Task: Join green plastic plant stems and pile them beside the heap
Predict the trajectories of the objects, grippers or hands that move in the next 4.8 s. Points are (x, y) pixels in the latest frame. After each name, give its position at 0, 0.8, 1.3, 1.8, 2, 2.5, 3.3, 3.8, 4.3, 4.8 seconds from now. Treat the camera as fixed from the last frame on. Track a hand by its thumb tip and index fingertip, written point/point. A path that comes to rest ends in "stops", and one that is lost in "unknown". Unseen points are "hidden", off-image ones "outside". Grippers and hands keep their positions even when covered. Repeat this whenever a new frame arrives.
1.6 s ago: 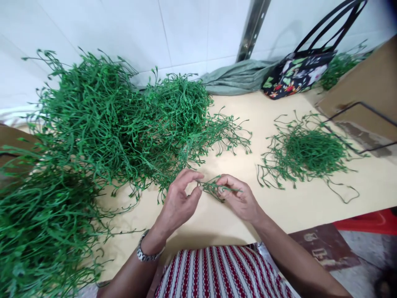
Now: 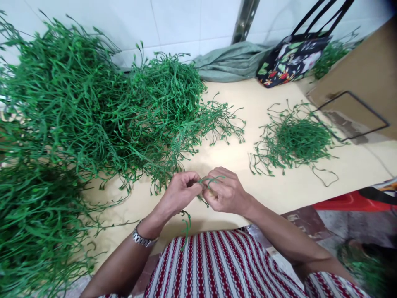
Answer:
green plastic branched stem: (201, 185) (202, 190) (206, 186) (215, 177) (210, 182) (210, 185) (217, 184) (209, 180) (211, 178) (208, 184)
left hand: (202, 186)/(199, 192) (206, 189)/(195, 195) (212, 186)/(199, 192) unknown
right hand: (208, 185)/(209, 194) (208, 192)/(215, 198) (206, 198)/(216, 195) (217, 184)/(217, 189) (216, 184)/(213, 185) (216, 186)/(220, 196) (245, 173)/(240, 177) (271, 142)/(269, 140) (212, 178)/(209, 176) (215, 182)/(216, 189)

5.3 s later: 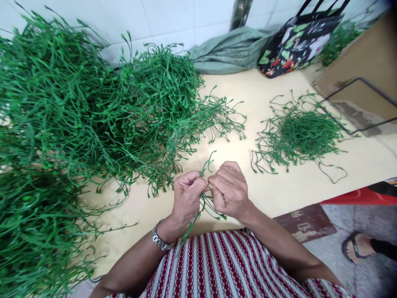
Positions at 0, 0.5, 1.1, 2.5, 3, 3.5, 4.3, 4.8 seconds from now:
green plastic branched stem: (204, 187) (200, 183) (207, 178) (206, 198) (208, 199) (212, 202) (202, 182) (201, 182)
left hand: (205, 182)/(199, 194) (202, 178)/(204, 179) (207, 180)/(205, 182) (208, 206)/(193, 204) (208, 205)/(196, 207) (210, 208)/(197, 211) (208, 190)/(206, 186) (206, 189)/(198, 184)
right hand: (213, 182)/(212, 193) (282, 141)/(275, 134) (206, 183)/(206, 183) (209, 205)/(211, 207) (212, 203)/(214, 206) (211, 207)/(218, 208) (270, 144)/(264, 136) (209, 188)/(205, 184)

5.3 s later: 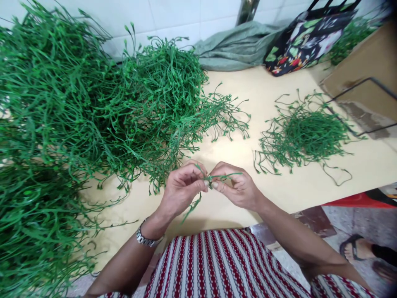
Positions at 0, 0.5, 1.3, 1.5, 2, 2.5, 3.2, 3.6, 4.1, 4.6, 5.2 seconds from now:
green plastic branched stem: (206, 182) (203, 181) (203, 178) (201, 181) (201, 184) (202, 188) (195, 174) (199, 174) (201, 177) (195, 179) (195, 181)
left hand: (213, 184)/(206, 184) (207, 181)/(203, 182) (212, 185)/(206, 180) (213, 187)/(205, 190) (206, 189)/(199, 196) (206, 187)/(200, 198) (203, 170)/(199, 184) (211, 173)/(207, 174) (209, 181)/(207, 174) (209, 177)/(202, 175) (209, 175)/(201, 180)
right hand: (212, 184)/(211, 183) (205, 186)/(206, 182) (209, 182)/(210, 184) (208, 186)/(210, 187) (208, 189)/(210, 194) (212, 184)/(216, 192) (244, 158)/(237, 153) (209, 183)/(206, 182) (216, 176)/(215, 178) (211, 180)/(211, 180) (210, 184)/(206, 180)

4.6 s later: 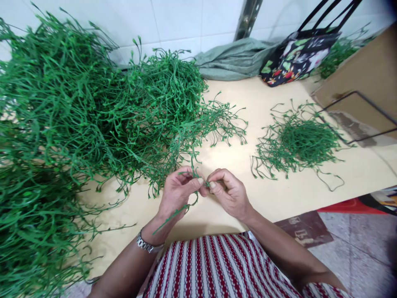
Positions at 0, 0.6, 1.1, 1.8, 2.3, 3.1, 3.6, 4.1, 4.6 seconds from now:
green plastic branched stem: (195, 182) (195, 184) (194, 184) (199, 184) (198, 183) (204, 182) (195, 177) (200, 181) (201, 185)
left hand: (208, 180)/(202, 179) (209, 178)/(201, 183) (207, 182)/(200, 183) (210, 189)/(201, 189) (205, 185)/(201, 181) (202, 186)/(200, 190) (208, 181)/(204, 181) (208, 183)/(205, 182) (206, 187)/(206, 185)
right hand: (210, 184)/(210, 184) (209, 187)/(206, 183) (209, 187)/(207, 187) (212, 186)/(210, 191) (214, 181)/(213, 185) (213, 182)/(212, 188) (232, 178)/(230, 171) (212, 186)/(206, 177) (212, 189)/(210, 186)

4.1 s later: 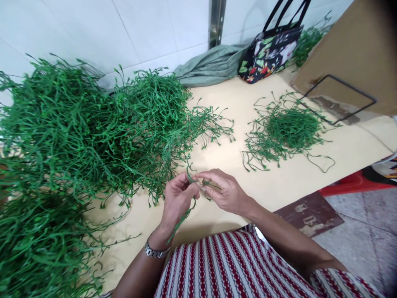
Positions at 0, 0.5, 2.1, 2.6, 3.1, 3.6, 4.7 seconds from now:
green plastic branched stem: (191, 184) (193, 187) outside hidden hidden hidden hidden
bunch of green plastic stems: hidden hidden hidden hidden (178, 133) (169, 140) (180, 149)
left hand: (199, 184)/(197, 184) (198, 188)/(197, 187) outside outside unknown
right hand: (203, 187)/(196, 179) (203, 189)/(201, 186) unknown

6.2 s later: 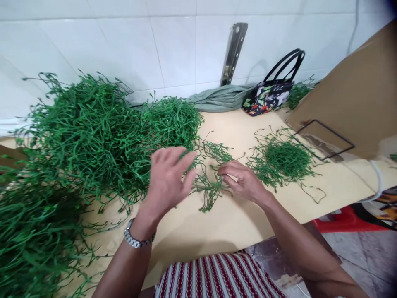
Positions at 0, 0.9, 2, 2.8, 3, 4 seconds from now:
green plastic branched stem: (210, 187) (218, 219) (207, 234) stops
green plastic branched stem: hidden (216, 178) (207, 183) (210, 186) (212, 187) (214, 195)
left hand: (189, 168)/(191, 157) (226, 166)/(220, 172) (205, 186)/(204, 191) (199, 195)/(204, 200) (199, 196)/(201, 189) (210, 195)/(210, 204)
right hand: (224, 176)/(218, 177) (235, 204)/(230, 207) (213, 230)/(211, 233) (227, 188)/(219, 182) (227, 191)/(219, 186) (218, 198)/(214, 193)

